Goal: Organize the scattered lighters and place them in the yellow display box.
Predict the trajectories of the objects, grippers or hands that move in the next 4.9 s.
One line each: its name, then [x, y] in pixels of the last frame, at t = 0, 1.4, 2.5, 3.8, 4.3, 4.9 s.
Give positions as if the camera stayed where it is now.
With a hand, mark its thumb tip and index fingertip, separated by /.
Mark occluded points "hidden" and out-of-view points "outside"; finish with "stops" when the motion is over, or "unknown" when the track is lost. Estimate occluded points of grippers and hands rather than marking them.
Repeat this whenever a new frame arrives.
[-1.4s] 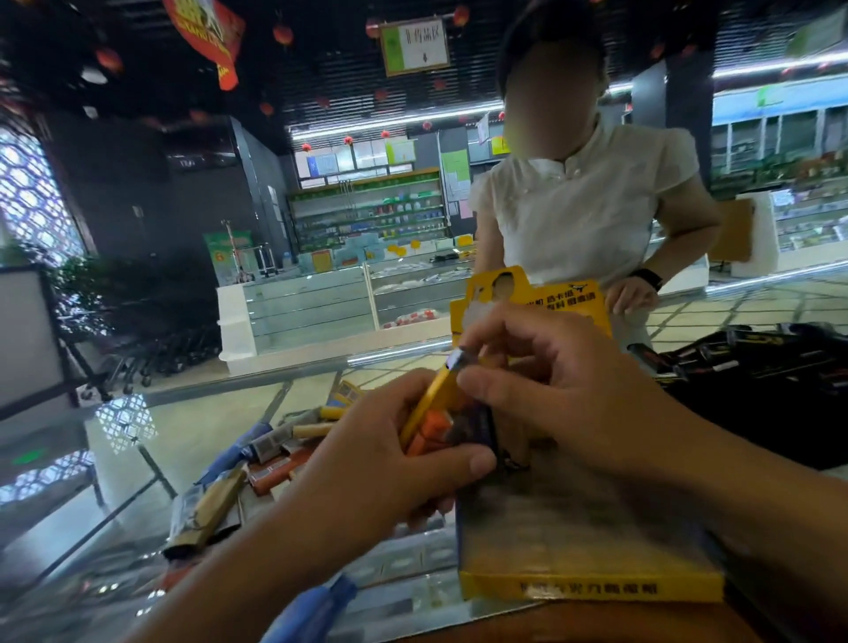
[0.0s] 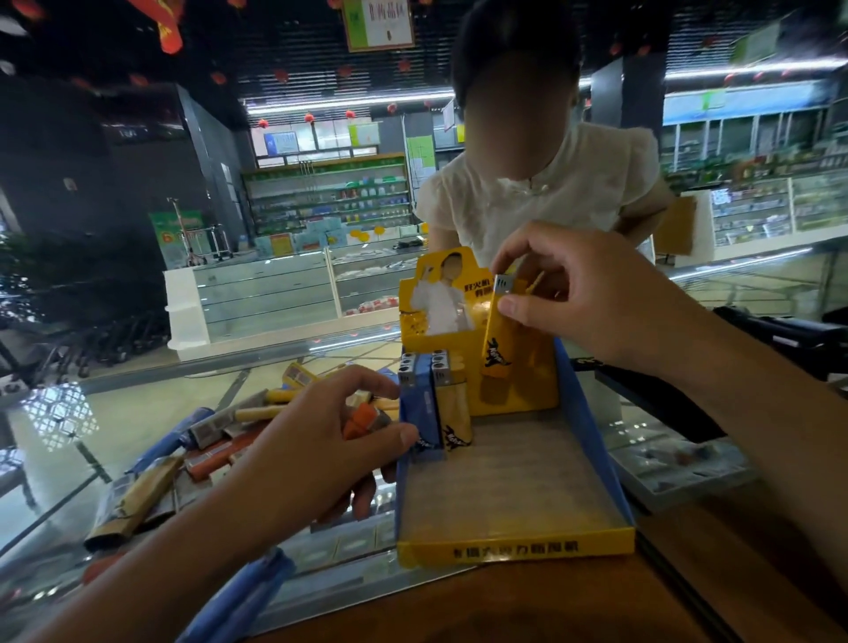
yellow lighter: [498, 331] [486, 387] [486, 387] [486, 387] hidden hidden
orange lighter: [360, 420] [337, 388] [400, 361] [440, 351] [485, 361] [481, 381]
left hand: [415, 426]/[406, 389] [394, 399]/[399, 375] [380, 393]/[399, 361] [399, 412]/[401, 366] [414, 458]/[407, 383] [412, 463]/[405, 395]
right hand: [495, 301]/[493, 274] [462, 341]/[445, 295] [419, 328]/[426, 320] [454, 305]/[446, 287] [477, 328]/[466, 310] [470, 356]/[466, 340]

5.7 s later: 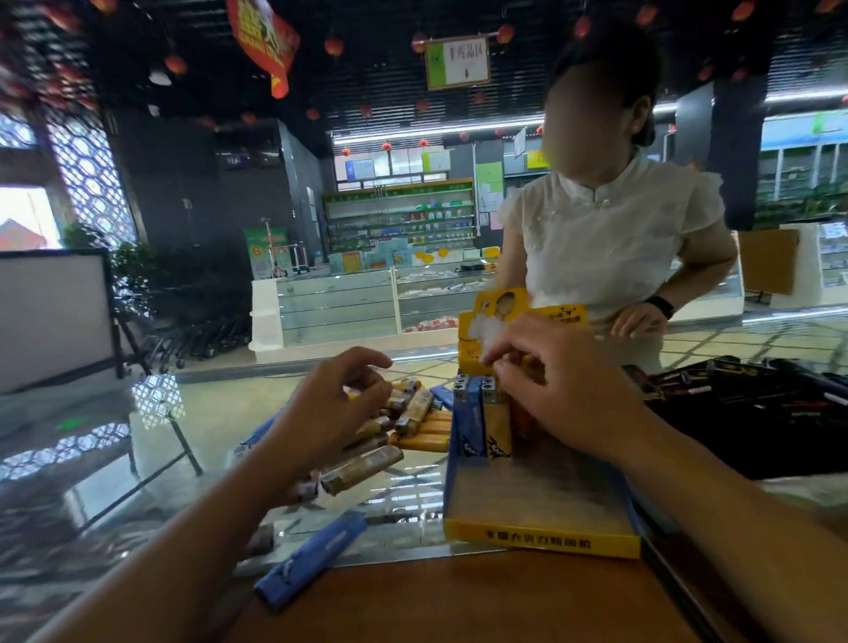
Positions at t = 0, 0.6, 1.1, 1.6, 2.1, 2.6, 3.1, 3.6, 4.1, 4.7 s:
blue lighter: [311, 559] [311, 559] [311, 559] [311, 559] [311, 559] [345, 537] [334, 544] [368, 463] [487, 362] [488, 376]
tan lighter: [262, 458] [262, 458] [249, 519] [245, 558] hidden hidden hidden [323, 526] [432, 435] [420, 469]
orange lighter: hidden [265, 496] [272, 494] [287, 527] [288, 518] [321, 508] [332, 508] [329, 432] [429, 351] [447, 387]
tan lighter: hidden hidden hidden hidden hidden hidden hidden hidden [408, 365] [418, 391]
left hand: [387, 386]/[394, 369] [229, 536]/[266, 466] [270, 525]/[296, 467] [271, 558]/[296, 513] [280, 554]/[303, 500] [345, 567]/[318, 520] [332, 570]/[325, 537] [372, 457]/[370, 427] [463, 357]/[461, 353] [482, 411]/[471, 407]
right hand: [494, 362]/[483, 364] [337, 561]/[316, 488] [330, 550]/[311, 486] [326, 555]/[325, 522] [332, 512]/[309, 454] [376, 450]/[378, 435] [393, 452]/[392, 450] [369, 452]/[374, 411] [494, 324]/[479, 317] [489, 345]/[493, 351]

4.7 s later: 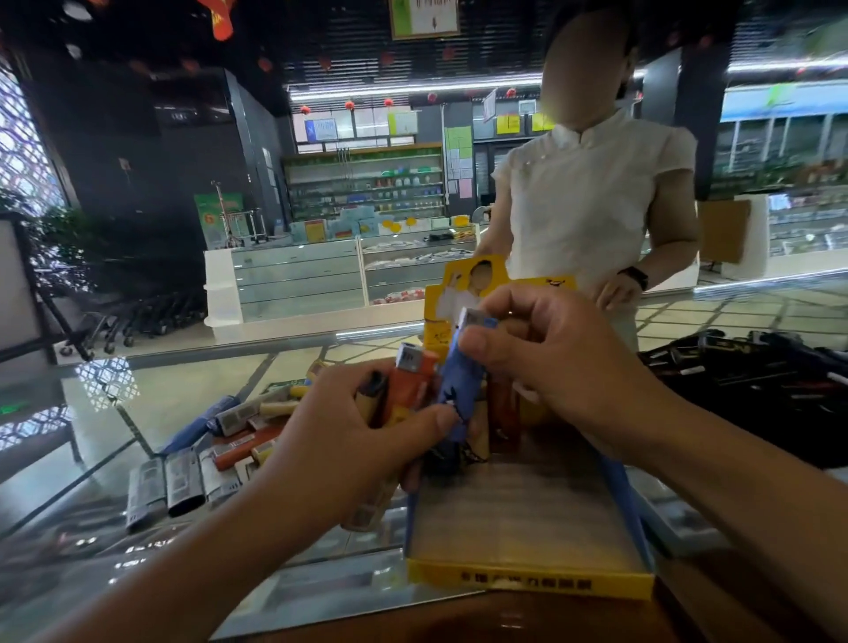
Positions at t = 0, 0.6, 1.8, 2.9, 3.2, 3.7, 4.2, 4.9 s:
blue lighter: [462, 375] [467, 387] [427, 453] stops
tan lighter: [372, 501] [332, 497] [344, 444] [444, 351] [430, 374] [485, 368] [465, 431] [465, 451]
orange lighter: [408, 387] [374, 405] [328, 349] [383, 390] [375, 382] [354, 373] [388, 419] [402, 423]
tan lighter: [370, 395] [351, 404] [304, 361] [358, 393] [350, 392] [330, 376] [367, 419] [374, 426]
left hand: [454, 422]/[440, 411] [418, 428]/[408, 419] [407, 350]/[385, 365] [451, 418]/[436, 377] [423, 397]/[432, 402] [404, 374]/[399, 377] [434, 444]/[416, 438] [458, 469]/[449, 446]
right hand: [463, 334]/[468, 338] [462, 362]/[475, 323] [377, 397]/[407, 380] [423, 353]/[437, 315] [434, 345]/[431, 308] [483, 335]/[488, 296] [456, 408]/[473, 376] [425, 394]/[418, 349]

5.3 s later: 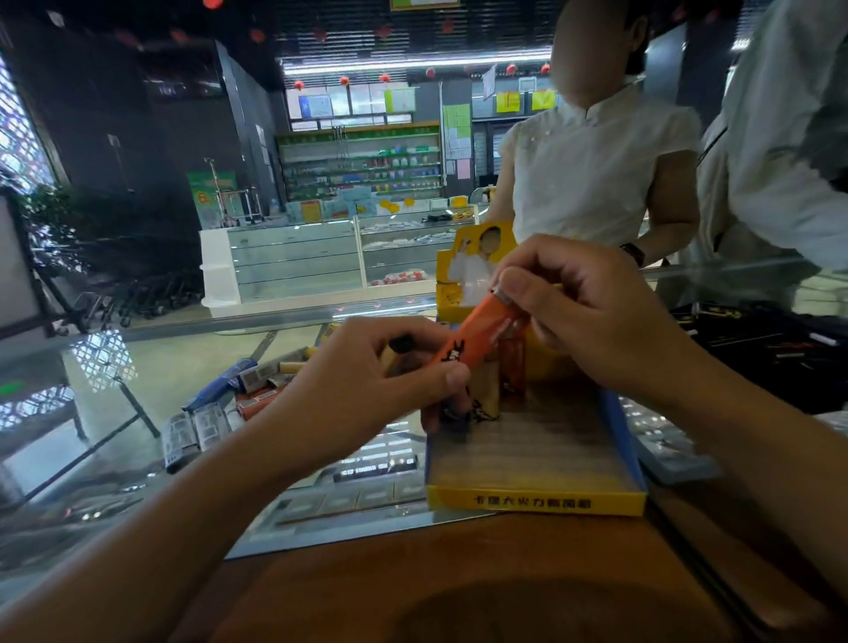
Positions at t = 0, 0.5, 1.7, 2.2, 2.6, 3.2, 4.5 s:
orange lighter: [477, 331] [503, 301] [507, 375] stops
tan lighter: [396, 353] [391, 356] [383, 361] [373, 345] [399, 344] [406, 294] [478, 387]
left hand: [469, 377]/[470, 367] [461, 363]/[456, 360] [430, 402]/[420, 380] [406, 317]/[401, 326] [439, 377]/[444, 320] [396, 306]/[406, 306] [452, 436]/[442, 346]
right hand: [500, 273]/[494, 298] [513, 278]/[513, 242] [522, 335]/[519, 294] [387, 306]/[378, 263] [397, 332]/[392, 305] [436, 316]/[444, 306] [467, 374]/[474, 338]

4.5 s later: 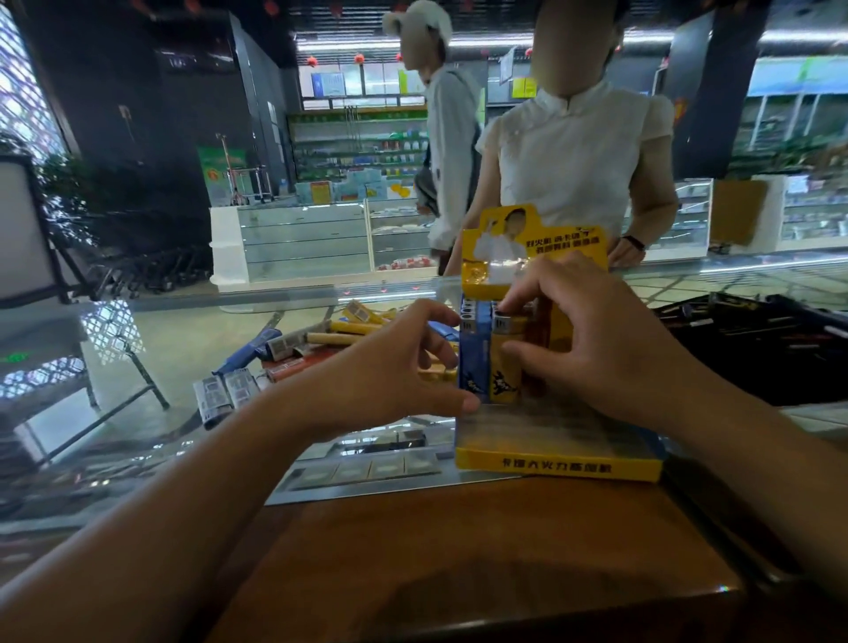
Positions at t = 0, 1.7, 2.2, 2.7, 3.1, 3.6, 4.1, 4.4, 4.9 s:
blue lighter: [246, 353] [246, 353] [258, 337] [222, 385] [228, 389] [228, 389] [228, 389] [232, 390] [239, 390]
white lighter: [241, 387] [241, 387] [243, 395] [218, 447] [208, 455] [224, 463] [256, 455] [244, 425] [209, 387]
bunch of grey-white lighters: [212, 399] [212, 399] [216, 411] [254, 432] [188, 457] [231, 439] [272, 428] [245, 400] [210, 367]
left hand: [477, 405]/[468, 321] [231, 376]/[228, 363] [244, 380]/[274, 353] [183, 450]/[252, 400] [56, 486]/[188, 422] [215, 479]/[281, 402] [257, 488]/[275, 434] [244, 464]/[263, 408] [228, 423]/[213, 412]
right hand: [495, 347]/[503, 313] [309, 480]/[287, 418] [295, 471]/[275, 417] [187, 553]/[187, 566] [341, 427]/[274, 445] [319, 486]/[293, 452] [344, 487]/[322, 437] [333, 452]/[292, 379] [349, 448]/[370, 442]

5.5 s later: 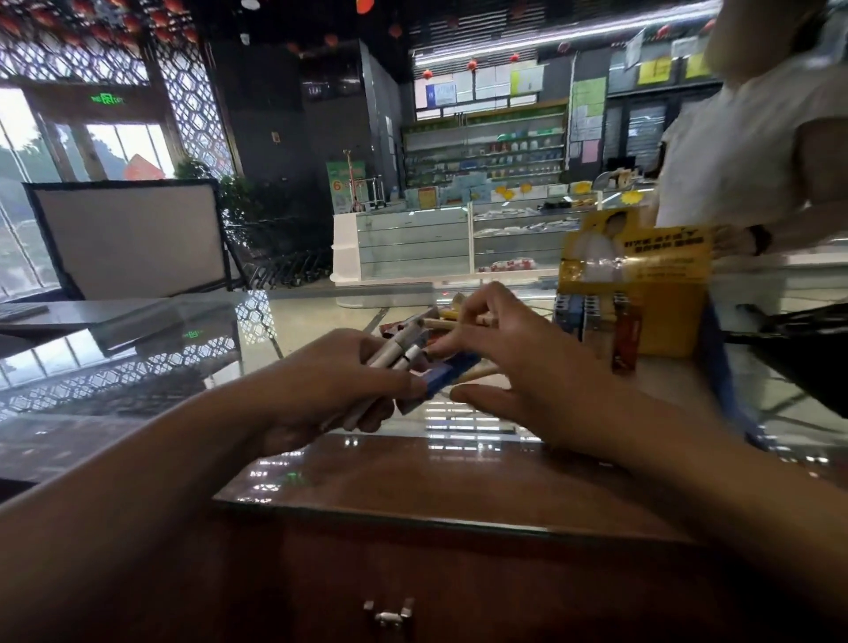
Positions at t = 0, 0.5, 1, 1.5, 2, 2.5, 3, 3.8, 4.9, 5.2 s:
blue lighter: [441, 377] [623, 311] [581, 317] [567, 338] [568, 346] [568, 353] stops
white lighter: [398, 371] [518, 337] [523, 349] [529, 354] [529, 349] [505, 332] [511, 335] [568, 297] [659, 315] [657, 323]
bunch of grey-white lighters: [386, 361] [511, 309] [515, 322] [520, 330] [521, 329] [500, 293] [515, 293] [521, 299] [528, 334] [517, 317]
left hand: [423, 391]/[418, 390] [552, 321]/[543, 321] [557, 345]/[545, 338] [562, 357]/[553, 344] [559, 353]/[550, 348] [532, 292]/[540, 290] [548, 298]/[558, 314] [558, 313]/[557, 295] [569, 357]/[552, 348] [557, 336]/[549, 324]
right hand: [448, 392]/[423, 339] [624, 317]/[631, 252] [576, 310]/[603, 266] [562, 333]/[563, 298] [565, 341]/[565, 309] [545, 285]/[544, 255] [526, 305]/[527, 285] [573, 281]/[583, 246] [657, 302]/[661, 287] [655, 300]/[651, 293]

